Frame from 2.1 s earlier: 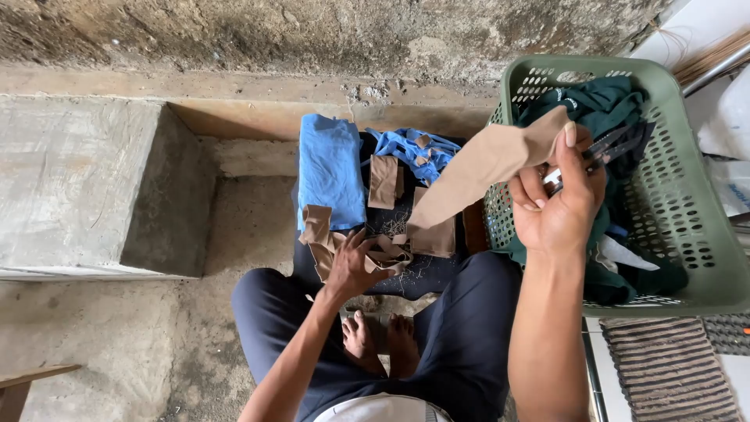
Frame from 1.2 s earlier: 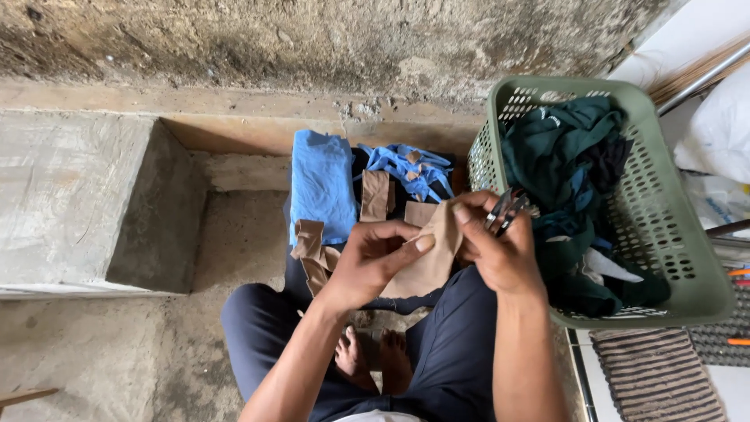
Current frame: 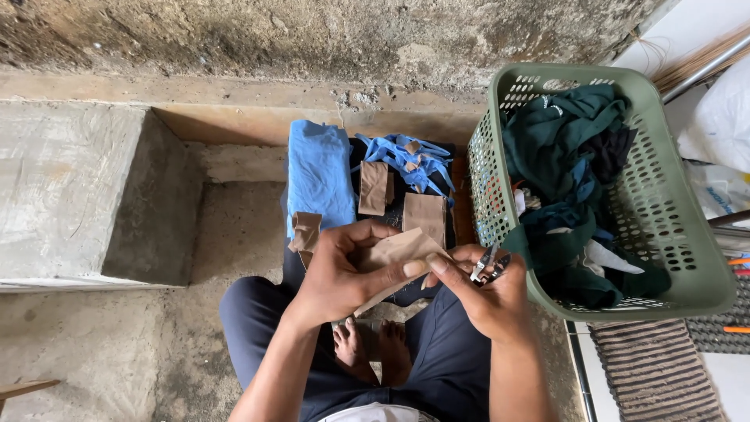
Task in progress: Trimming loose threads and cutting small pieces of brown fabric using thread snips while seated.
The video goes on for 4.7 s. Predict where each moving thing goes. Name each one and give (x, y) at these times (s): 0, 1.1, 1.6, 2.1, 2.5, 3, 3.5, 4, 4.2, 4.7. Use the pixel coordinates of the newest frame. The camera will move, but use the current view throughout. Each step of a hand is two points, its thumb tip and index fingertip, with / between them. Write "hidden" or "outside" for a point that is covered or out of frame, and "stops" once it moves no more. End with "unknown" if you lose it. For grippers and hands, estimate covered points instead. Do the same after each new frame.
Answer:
brown fabric piece: (396, 256) (397, 276) (401, 291) (408, 298) (396, 304) (401, 306) (407, 311) (408, 311) (408, 302) (408, 291)
metal thread snips: (487, 266) (482, 267) (495, 261) (481, 271) (477, 272) (442, 285) (448, 295) (447, 292) (459, 295) (470, 270)
left hand: (419, 271)/(408, 251) (420, 296)/(415, 276) (419, 284)/(417, 281) (416, 287)/(420, 281) (413, 293)/(415, 283) (417, 283)/(413, 289) (423, 289)/(423, 287) (421, 288)/(421, 286) (417, 282)/(420, 272) (425, 290)/(413, 304)
right hand: (427, 261)/(428, 270) (428, 266)/(428, 263) (442, 258)/(436, 263) (425, 266)/(430, 287) (427, 261)/(427, 280) (455, 285)/(432, 259) (451, 294)/(430, 281) (450, 291)/(432, 286) (477, 295)/(437, 281) (451, 272)/(444, 264)

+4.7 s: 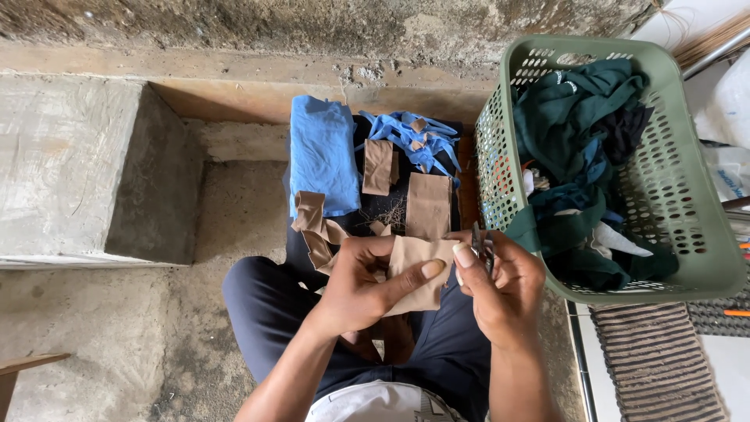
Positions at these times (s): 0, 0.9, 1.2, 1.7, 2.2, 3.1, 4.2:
brown fabric piece: (417, 270) (411, 261) (429, 283) (412, 279) (395, 266) (397, 276) (390, 268)
metal thread snips: (482, 250) (490, 262) (493, 251) (486, 257) (492, 279) (469, 312) (464, 294)
left hand: (436, 268)/(423, 283) (424, 258)/(430, 243) (422, 290)/(445, 288) (403, 310)/(401, 317) (419, 279)/(428, 284) (435, 304)/(377, 329) (440, 285)/(390, 315)
right hand: (462, 251)/(455, 243) (453, 260)/(446, 243) (451, 260)/(448, 240) (431, 263)/(431, 244) (439, 293)/(439, 279) (467, 312)/(469, 282) (470, 298)/(464, 276)

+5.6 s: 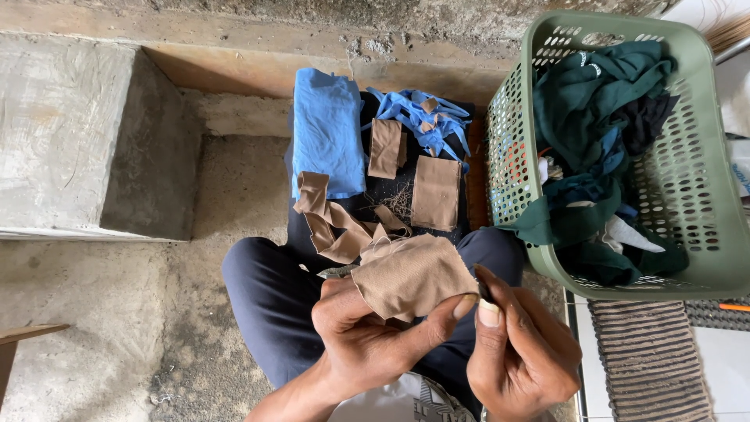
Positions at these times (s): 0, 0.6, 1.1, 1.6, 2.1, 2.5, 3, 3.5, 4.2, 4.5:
metal thread snips: (485, 293) (483, 294) (484, 298) (496, 310) (513, 333) (496, 308) (485, 303) stops
left hand: (469, 298)/(429, 318) (467, 301)/(422, 320) (476, 304)/(413, 329) (467, 310)/(419, 329) (448, 313)/(391, 317) (447, 299)/(418, 246) (456, 313)/(423, 243) (459, 315)/(429, 286) (461, 316)/(432, 263) (461, 310)/(431, 265)
right hand: (493, 300)/(481, 274) (491, 302)/(485, 272) (491, 304)/(484, 281) (498, 316)/(489, 276) (476, 310)/(481, 312) (511, 321)/(495, 279) (500, 308)/(484, 281) (499, 315)/(490, 283) (501, 315)/(494, 288) (498, 312)/(490, 273)

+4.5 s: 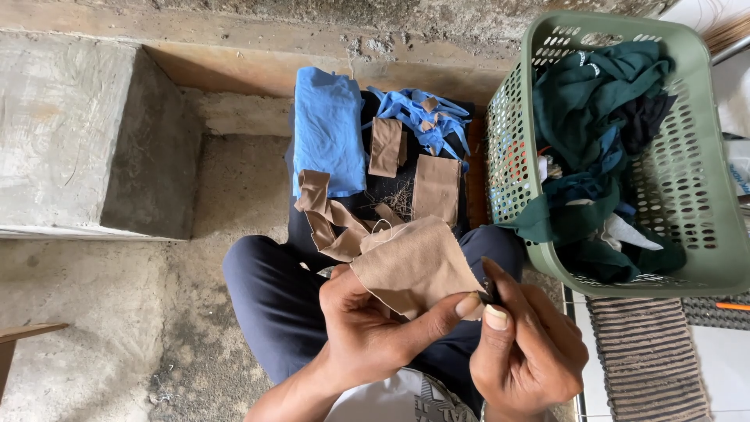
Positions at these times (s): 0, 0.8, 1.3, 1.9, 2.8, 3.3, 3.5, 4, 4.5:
metal thread snips: (491, 297) (489, 291) (488, 289) (513, 314) (489, 296) (491, 297) (491, 297) (492, 293) (503, 299)
left hand: (463, 302)/(434, 258) (467, 307)/(427, 313) (469, 306)/(435, 306) (468, 309)/(420, 315) (461, 300)/(431, 312) (467, 303)/(435, 309) (469, 304)/(443, 304) (470, 304)/(439, 313) (468, 298)/(430, 310)
right hand: (500, 304)/(492, 266) (499, 299)/(494, 275) (500, 297)/(492, 279) (479, 293)/(486, 299) (500, 302)/(490, 265) (502, 305)/(490, 270) (504, 304)/(490, 271) (504, 300)/(492, 277) (522, 317)/(490, 269)

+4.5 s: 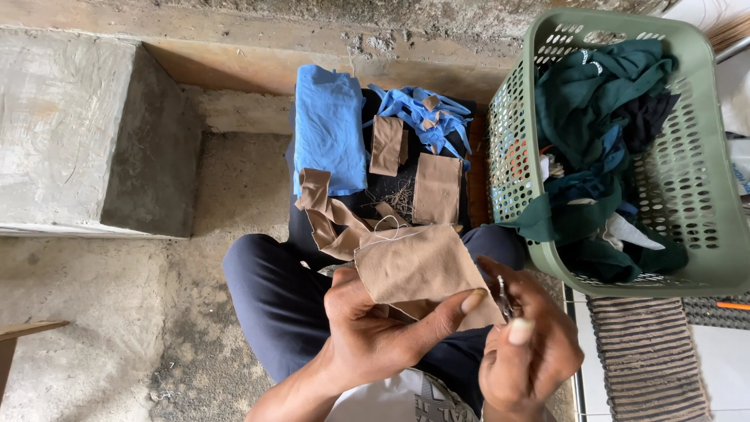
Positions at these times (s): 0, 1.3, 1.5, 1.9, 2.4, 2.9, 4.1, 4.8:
left hand: (470, 299)/(431, 311) (470, 297)/(418, 310) (467, 306)/(414, 323) (470, 304)/(410, 328) (472, 308)/(404, 336) (470, 310)/(407, 334) (471, 309)/(411, 337) (466, 304)/(402, 338)
right hand: (524, 318)/(492, 269) (514, 303)/(510, 269) (504, 304)/(499, 277) (509, 307)/(497, 277) (513, 308)/(494, 275) (513, 307)/(491, 279) (514, 308)/(492, 285) (513, 310)/(492, 276)

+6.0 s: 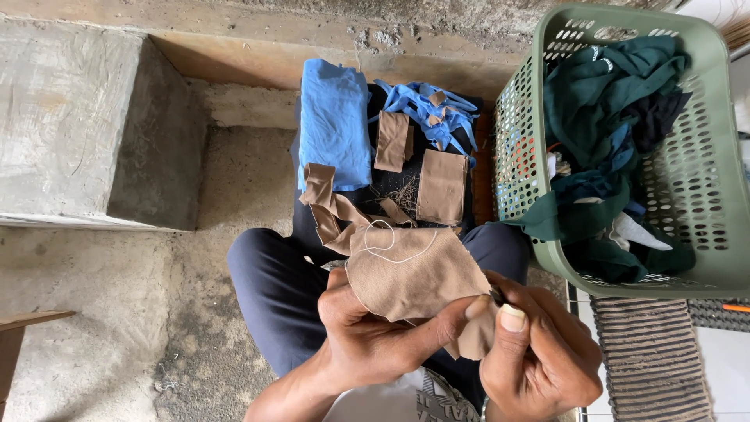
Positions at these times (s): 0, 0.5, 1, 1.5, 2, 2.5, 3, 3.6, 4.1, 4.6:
brown fabric piece: (422, 279) (424, 277) (424, 269) (431, 272) (433, 274) (438, 275) (439, 276) (428, 266) (424, 262) (417, 257)
metal thread snips: (499, 298) (514, 299) (521, 312) (502, 294) (501, 290) (500, 287) (504, 286) (521, 306) (541, 294) (528, 302)
left hand: (471, 301)/(403, 334) (473, 299)/(400, 329) (467, 280)/(404, 313) (471, 290)/(420, 310) (475, 293)/(410, 320) (480, 297)/(411, 325) (488, 297)/(417, 324) (471, 279)/(413, 312) (456, 264)/(395, 308) (456, 260)/(392, 306)
right hand: (517, 302)/(500, 288) (532, 305)/(511, 274) (492, 301)/(492, 306) (513, 291)/(513, 339) (515, 287)/(501, 331) (517, 285)/(507, 343) (519, 286)/(500, 342) (489, 289)/(491, 282) (512, 286)/(505, 289) (504, 303)/(495, 281)

